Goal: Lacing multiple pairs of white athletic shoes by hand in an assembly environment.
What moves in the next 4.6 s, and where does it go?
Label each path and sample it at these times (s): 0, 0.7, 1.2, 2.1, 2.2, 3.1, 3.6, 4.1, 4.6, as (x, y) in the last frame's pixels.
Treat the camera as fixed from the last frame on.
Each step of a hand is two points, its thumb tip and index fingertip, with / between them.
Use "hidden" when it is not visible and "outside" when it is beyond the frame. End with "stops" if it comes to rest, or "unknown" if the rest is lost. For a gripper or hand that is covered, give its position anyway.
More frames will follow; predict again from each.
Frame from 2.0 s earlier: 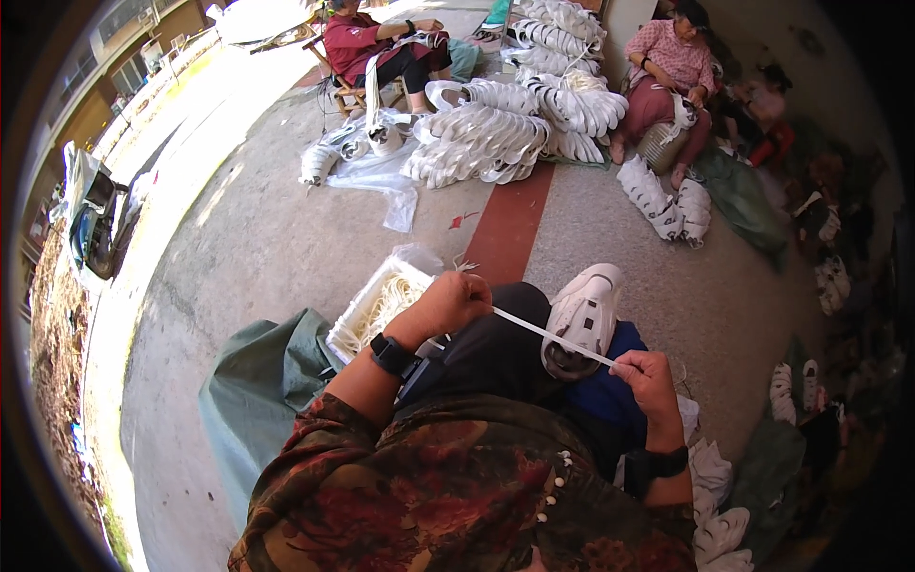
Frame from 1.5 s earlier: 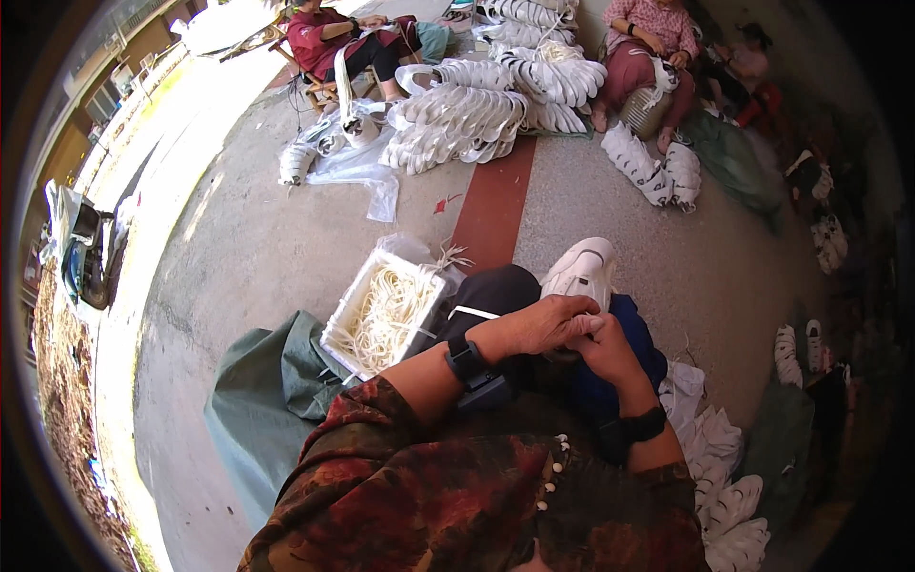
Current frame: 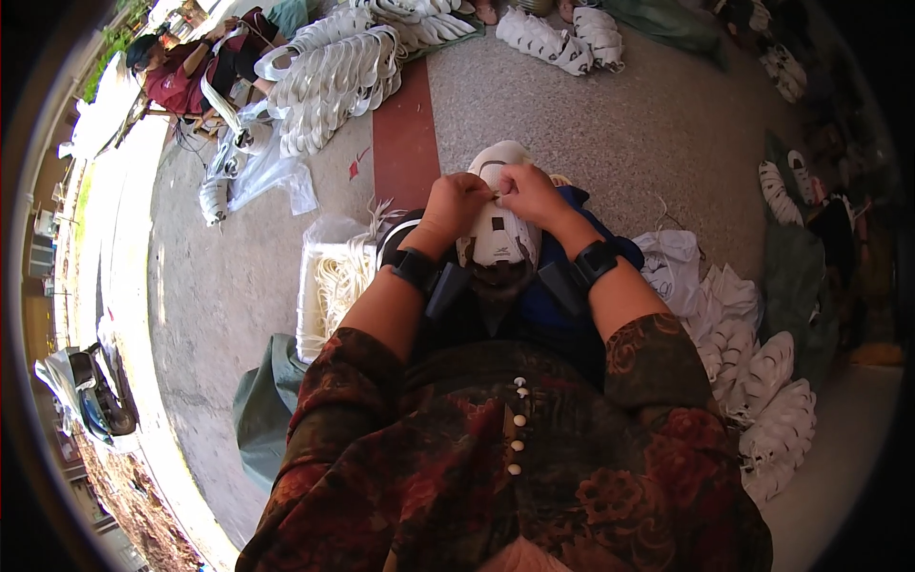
left hand: (482, 193)/(479, 192) (490, 188)/(486, 186) (492, 186)/(485, 189) (304, 231)/(306, 237) (289, 240)/(291, 245) (310, 298)/(310, 307) (390, 237)/(389, 247) (448, 209)/(447, 217) (504, 195)/(498, 197)
right hand: (496, 200)/(508, 194) (506, 192)/(513, 181) (507, 188)/(507, 183) (754, 226)/(756, 227) (771, 234)/(773, 236) (560, 223)/(569, 224) (512, 185)/(524, 183) (513, 178)/(515, 180) (511, 196)/(514, 191)

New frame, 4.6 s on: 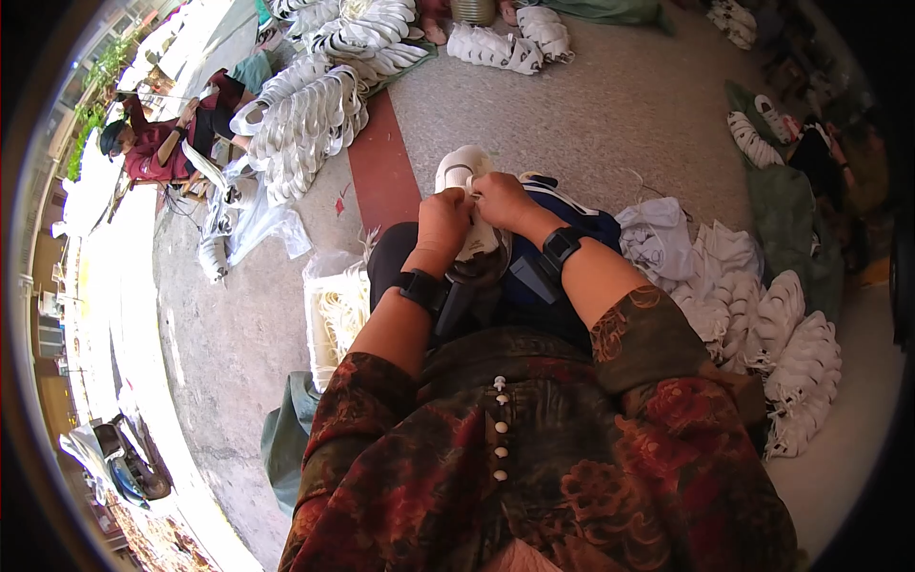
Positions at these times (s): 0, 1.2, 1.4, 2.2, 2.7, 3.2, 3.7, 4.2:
white athletic shoe: (472, 222) (469, 226) (468, 228) (472, 229) (466, 198) (467, 190) (472, 207) (451, 199)
flat white shoelace: (470, 192) (446, 207) (448, 204) (454, 201) (453, 207) (490, 190) (463, 197) (449, 207)
left hand: (470, 202)/(466, 205) (438, 203)/(435, 205) (443, 198)/(439, 198) (454, 208)/(447, 203) (451, 215)/(446, 209) (449, 209)/(445, 208) (471, 233)/(466, 224) (470, 259)/(468, 258)
right hand: (478, 202)/(479, 197) (454, 209)/(460, 206) (457, 212)/(459, 202) (465, 201)/(462, 198) (451, 213)/(459, 207) (456, 212)/(461, 212) (494, 174)/(490, 180) (477, 213)/(472, 212)

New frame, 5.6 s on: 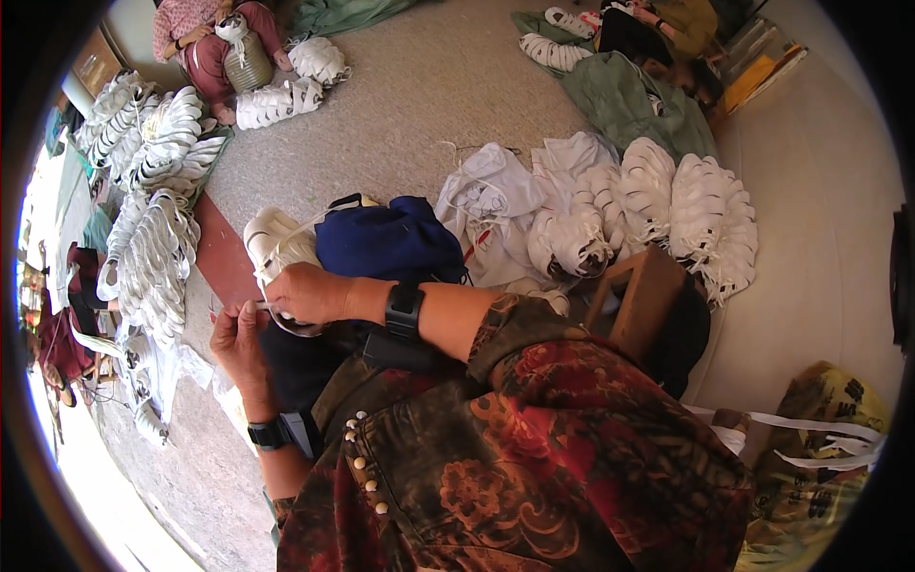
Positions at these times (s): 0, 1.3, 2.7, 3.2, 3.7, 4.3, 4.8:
white athletic shoe: (280, 255) (301, 259) (301, 266) (297, 296) (283, 266) stops
flat white shoelace: (267, 293) (153, 379) (152, 381) (266, 291) (270, 280) stops
left hand: (252, 304)/(253, 307) (272, 259)/(269, 261) (266, 258)/(273, 261) (275, 288)/(265, 271) (263, 277)/(284, 286) (274, 281)/(291, 292) (272, 282)/(290, 293)

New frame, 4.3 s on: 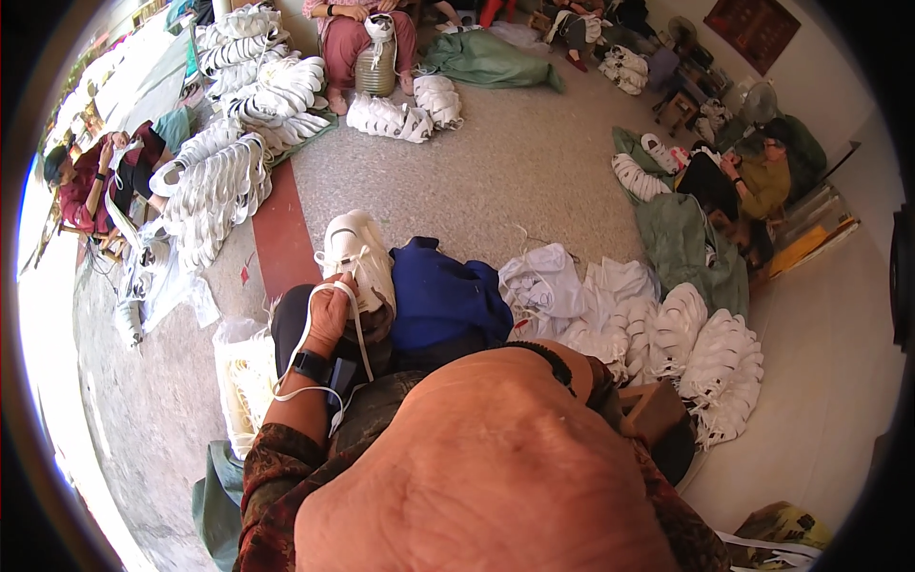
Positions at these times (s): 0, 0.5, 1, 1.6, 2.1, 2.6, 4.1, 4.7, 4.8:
flat white shoelace: (345, 280) (344, 277) (346, 279) (349, 274) (351, 277) (358, 268) (355, 293) (353, 335) (353, 337)
left hand: (346, 276)/(353, 293) (344, 276)/(352, 293) (347, 278)/(354, 297) (349, 272)/(359, 290) (355, 279)/(360, 293) (377, 293)/(369, 303) (377, 292)/(374, 305) (380, 327)/(371, 331) (378, 326)/(369, 330)
right hand: (599, 527)/(495, 494) (560, 508)/(488, 467) (483, 487)/(441, 456) (404, 454)/(392, 441) (378, 259)/(374, 260) (364, 247)/(371, 249) (348, 257)/(370, 259) (359, 253)/(368, 258) (363, 261)/(372, 265)

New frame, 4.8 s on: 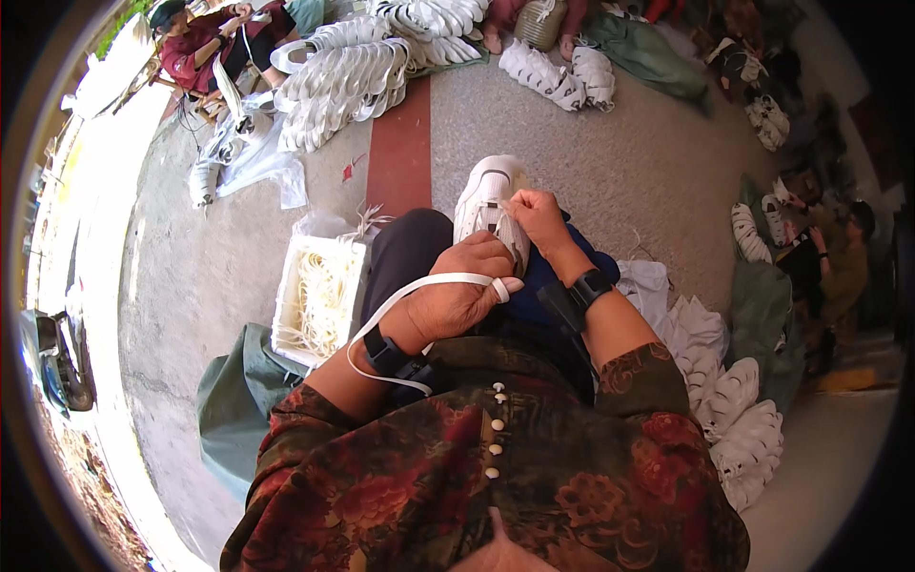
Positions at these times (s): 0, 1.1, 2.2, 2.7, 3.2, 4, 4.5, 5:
white athletic shoe: (489, 216) (490, 197) (493, 219) stops
flat white shoelace: (472, 277) (483, 222) (495, 211) (495, 212) (494, 205) stops
left hand: (523, 284)/(507, 283) (474, 225)/(475, 253) (466, 214)/(457, 199) (486, 199)/(478, 199) (351, 227)/(349, 228) (303, 290)/(297, 300) (467, 213)/(465, 218) (471, 216)/(467, 223)
right hand: (502, 204)/(509, 211) (500, 186)/(494, 188) (584, 253)/(583, 247) (525, 223)/(522, 218) (644, 253)/(644, 252) (619, 287)/(623, 290) (510, 207)/(519, 213) (516, 198)/(521, 202)

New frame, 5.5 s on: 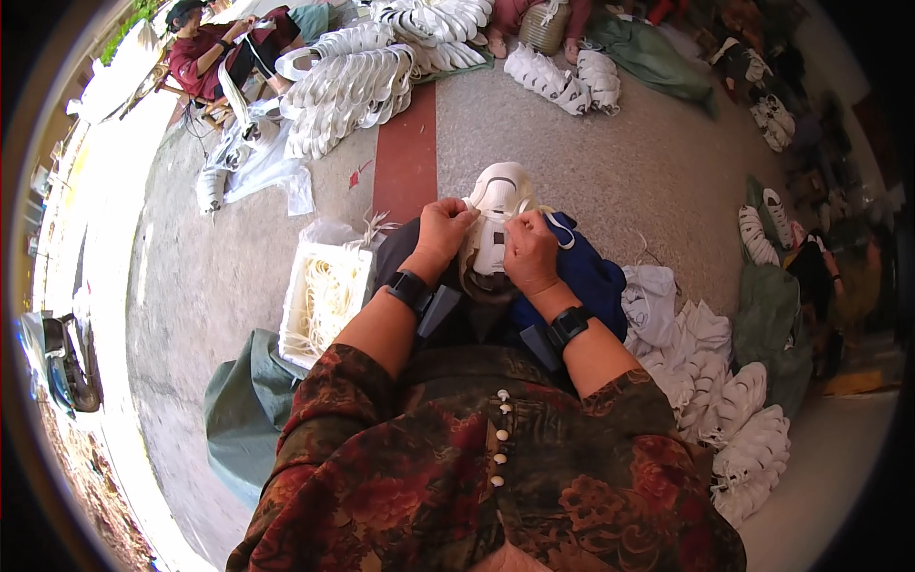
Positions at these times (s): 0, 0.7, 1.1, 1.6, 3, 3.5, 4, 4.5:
left hand: (474, 210)/(468, 217) (482, 221)/(471, 220) (472, 222)/(467, 221) (468, 229)/(465, 228) (334, 259)/(333, 245) (477, 213)/(475, 208) (471, 211)/(461, 217) (413, 221)/(406, 223)
right hand: (510, 230)/(508, 224) (489, 227)/(490, 222) (481, 231)/(487, 221) (576, 207)/(576, 207) (610, 256)/(615, 247) (511, 220)/(511, 220) (516, 222)/(521, 229) (580, 237)/(578, 235)

